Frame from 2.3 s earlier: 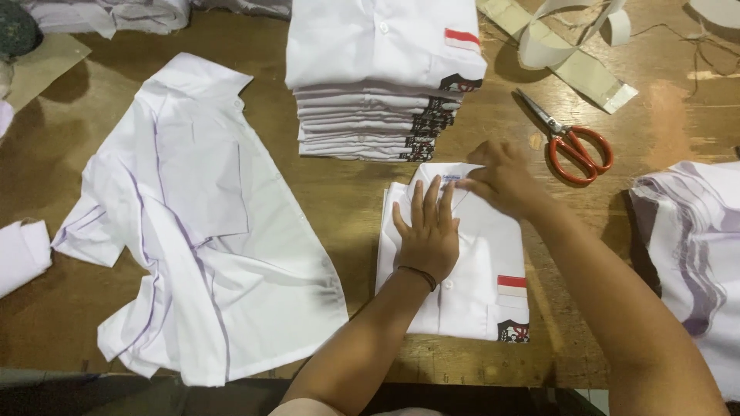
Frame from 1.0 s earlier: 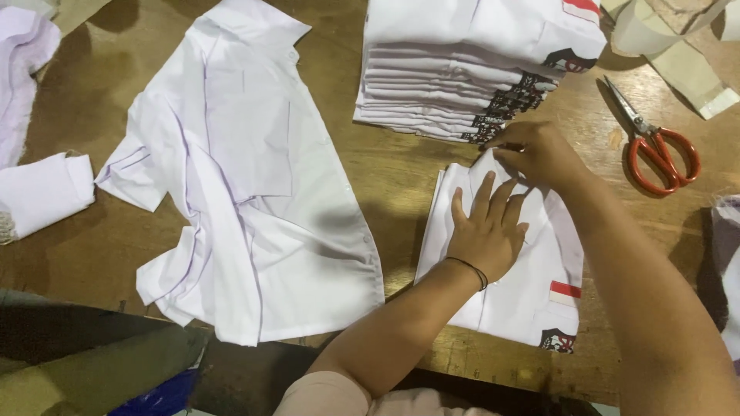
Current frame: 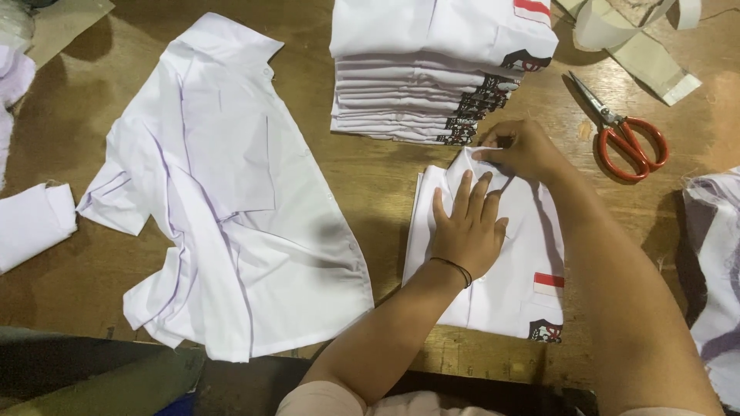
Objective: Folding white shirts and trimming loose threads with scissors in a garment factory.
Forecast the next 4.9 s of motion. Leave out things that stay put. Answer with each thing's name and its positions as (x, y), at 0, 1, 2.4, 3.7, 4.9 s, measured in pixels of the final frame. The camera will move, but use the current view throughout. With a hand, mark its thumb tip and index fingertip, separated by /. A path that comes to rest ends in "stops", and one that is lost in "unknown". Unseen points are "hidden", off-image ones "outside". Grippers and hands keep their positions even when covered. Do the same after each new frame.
left hand: (504, 217)/(496, 199) (504, 219)/(497, 197) (508, 220)/(499, 194) (511, 221)/(498, 197) (422, 239)/(397, 203)
right hand: (478, 163)/(483, 154) (482, 143)/(481, 145) (508, 142)/(509, 139) (468, 159)/(477, 137) (566, 276)/(581, 256)

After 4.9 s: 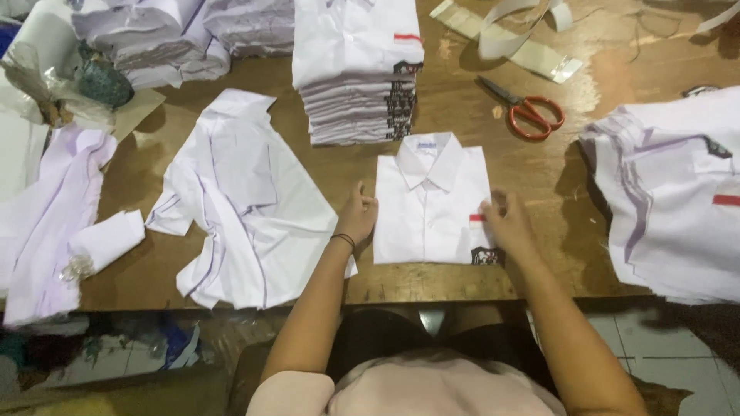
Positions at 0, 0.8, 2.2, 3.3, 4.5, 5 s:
folded white shirt with red patch: (431, 205) (431, 204) outside (352, 12) (353, 14) (353, 29)
left hand: (378, 201)/(360, 183) (379, 194)/(376, 190) outside outside outside (252, 149)/(250, 136)
right hand: (482, 204)/(495, 192) (487, 186)/(485, 181) outside outside outside (303, 135)/(292, 115)

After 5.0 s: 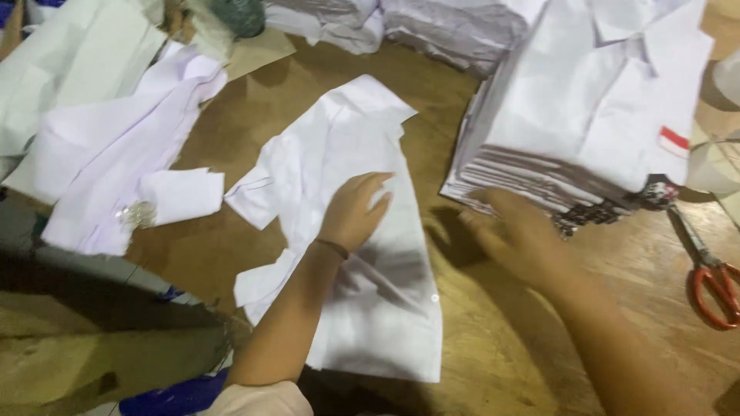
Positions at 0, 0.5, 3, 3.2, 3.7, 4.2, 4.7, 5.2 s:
unfolded white shirt: (347, 237) (335, 237) outside outside outside outside outside outside
left hand: (390, 195)/(393, 176) (279, 222)/(277, 202) (490, 234)/(455, 247) (408, 243)/(395, 231) (535, 302)/(547, 260) (600, 390)/(586, 342) (502, 329)/(474, 313) (458, 305)/(444, 276)
right hand: (476, 231)/(472, 196) (394, 214)/(411, 205) outside (710, 400)/(710, 384) outside outside outside outside

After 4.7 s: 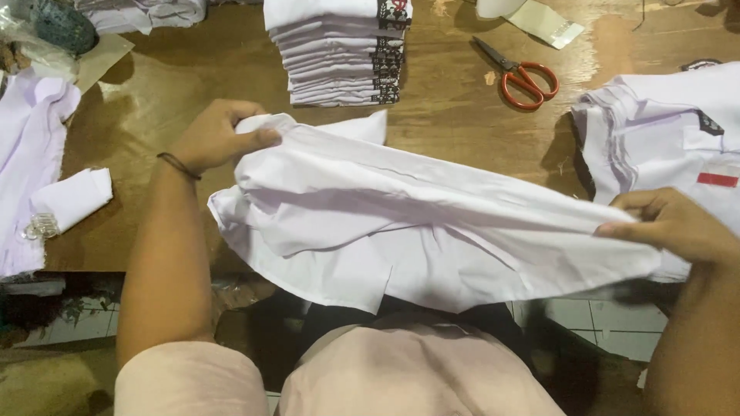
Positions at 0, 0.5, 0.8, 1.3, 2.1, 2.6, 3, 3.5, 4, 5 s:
unfolded white shirt: (410, 214) (399, 222) (397, 214) (393, 214) (401, 217) (383, 220) (376, 217) (372, 210) (376, 215) (354, 217)
red-handled scissors: (516, 73) (516, 73) (516, 73) (516, 73) (516, 73) (510, 67) (508, 69) (509, 71) (530, 70) (366, 228)
left hand: (282, 137)/(268, 141) (311, 171)/(297, 157) (319, 161)/(321, 138) (441, 256)/(446, 225) (359, 175)/(361, 152) (348, 212)/(347, 191) (338, 167)/(336, 149) (321, 146)/(320, 154) (305, 156)/(304, 163) (300, 156)/(303, 149)
right hand: (597, 234)/(609, 239) (532, 198)/(548, 184) (538, 185)/(544, 166) (495, 231)/(496, 230) (537, 157)/(537, 164) (508, 91)/(515, 75) (517, 92)/(517, 72) (528, 91)/(524, 68) (523, 110)/(528, 91) (373, 270)/(379, 236)

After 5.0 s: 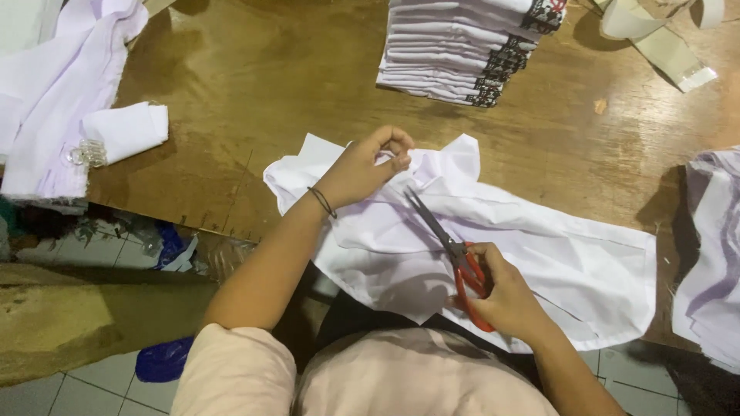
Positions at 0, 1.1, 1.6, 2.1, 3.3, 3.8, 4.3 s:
unfolded white shirt: (451, 240) (436, 245) (439, 245) (448, 240) (459, 244) (460, 243) (465, 243)
red-handled scissors: (458, 254) (454, 242) (462, 250) (504, 261) (504, 264) (503, 259) (540, 261)
left hand: (408, 158)/(410, 151) (427, 172)/(427, 159) (431, 171)/(432, 159) (439, 179)/(445, 173) (456, 179)/(459, 166) (456, 179)/(460, 165) (453, 171)/(467, 167)
right hand: (451, 299)/(463, 262) (451, 290)/(484, 247) (469, 292)/(488, 256) (501, 304)/(514, 264) (495, 291)/(514, 264) (495, 288)/(512, 261) (519, 286)/(536, 263)

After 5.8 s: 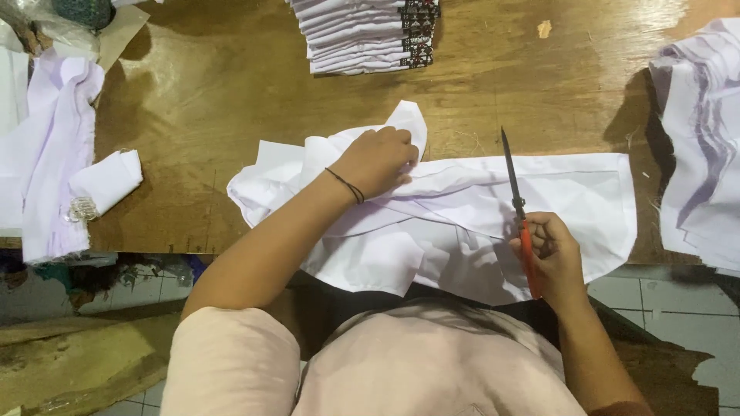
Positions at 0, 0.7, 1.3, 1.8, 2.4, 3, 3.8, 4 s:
unfolded white shirt: (428, 208) (429, 208) (421, 211) (411, 214) (412, 212) (411, 213) stops
red-handled scissors: (521, 216) (512, 224) (488, 231) (452, 237) (449, 235) (451, 236) (490, 225) (490, 221)
left hand: (405, 178)/(407, 166) (398, 182)/(401, 174) (405, 160)/(407, 162) stops
right hand: (508, 238)/(518, 224) (501, 249)/(507, 231) (481, 261)/(487, 237) (452, 272)/(459, 244) (449, 265)/(459, 242) (451, 265)/(458, 244) (485, 257)/(508, 227) (493, 252)/(512, 222)

